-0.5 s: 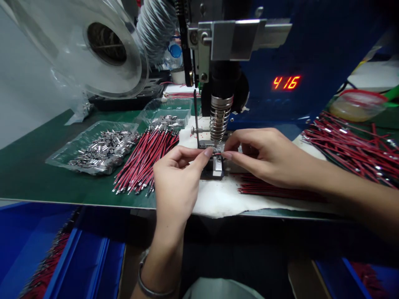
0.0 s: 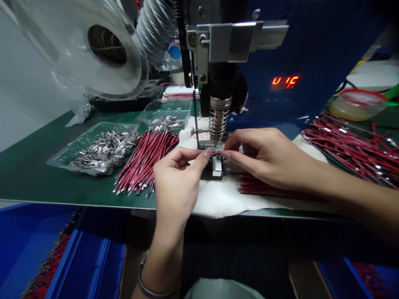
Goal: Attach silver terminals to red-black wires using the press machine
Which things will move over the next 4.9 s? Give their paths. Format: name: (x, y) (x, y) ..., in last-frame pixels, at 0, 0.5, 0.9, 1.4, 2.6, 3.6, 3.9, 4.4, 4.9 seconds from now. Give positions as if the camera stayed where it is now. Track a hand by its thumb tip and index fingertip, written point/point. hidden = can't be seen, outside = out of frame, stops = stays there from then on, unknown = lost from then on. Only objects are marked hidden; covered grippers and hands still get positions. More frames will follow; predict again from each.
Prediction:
red-black wire: (226, 154) (226, 153) (226, 154) (226, 153) (227, 154) (227, 154) (227, 154) (226, 154) (239, 154)

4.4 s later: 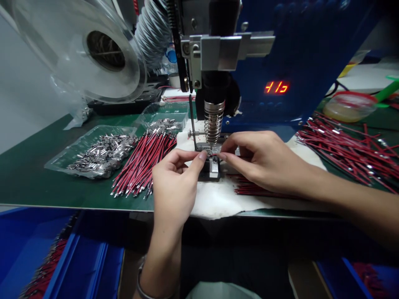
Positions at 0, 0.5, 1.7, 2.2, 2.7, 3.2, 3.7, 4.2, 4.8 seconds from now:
red-black wire: (223, 156) (235, 156) (238, 155) (245, 154) (238, 155) stops
right hand: (224, 157)/(222, 159) (225, 159)/(219, 162) (231, 158)/(225, 159) (242, 156)/(235, 163) (229, 157)/(223, 163) (225, 158)/(217, 161) stops

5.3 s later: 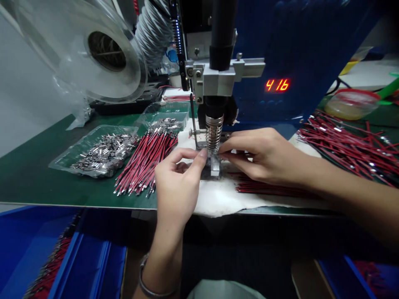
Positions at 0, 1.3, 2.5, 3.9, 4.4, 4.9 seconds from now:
red-black wire: (237, 153) (237, 154) (197, 182) hidden hidden hidden
silver terminal: (209, 153) (207, 151) (169, 125) hidden hidden hidden
red-black wire: hidden hidden hidden (231, 157) (235, 144) (234, 152)
silver terminal: hidden hidden hidden (104, 157) (144, 154) (208, 150)
left hand: (209, 150)/(204, 160) (204, 150)/(199, 159) (193, 161)/(194, 178) (113, 151)/(96, 155) unknown
right hand: (226, 157)/(218, 158) (228, 157)/(221, 159) (245, 161)/(240, 162) (233, 160)/(232, 163) (235, 149)/(230, 150) (229, 156)/(221, 156)

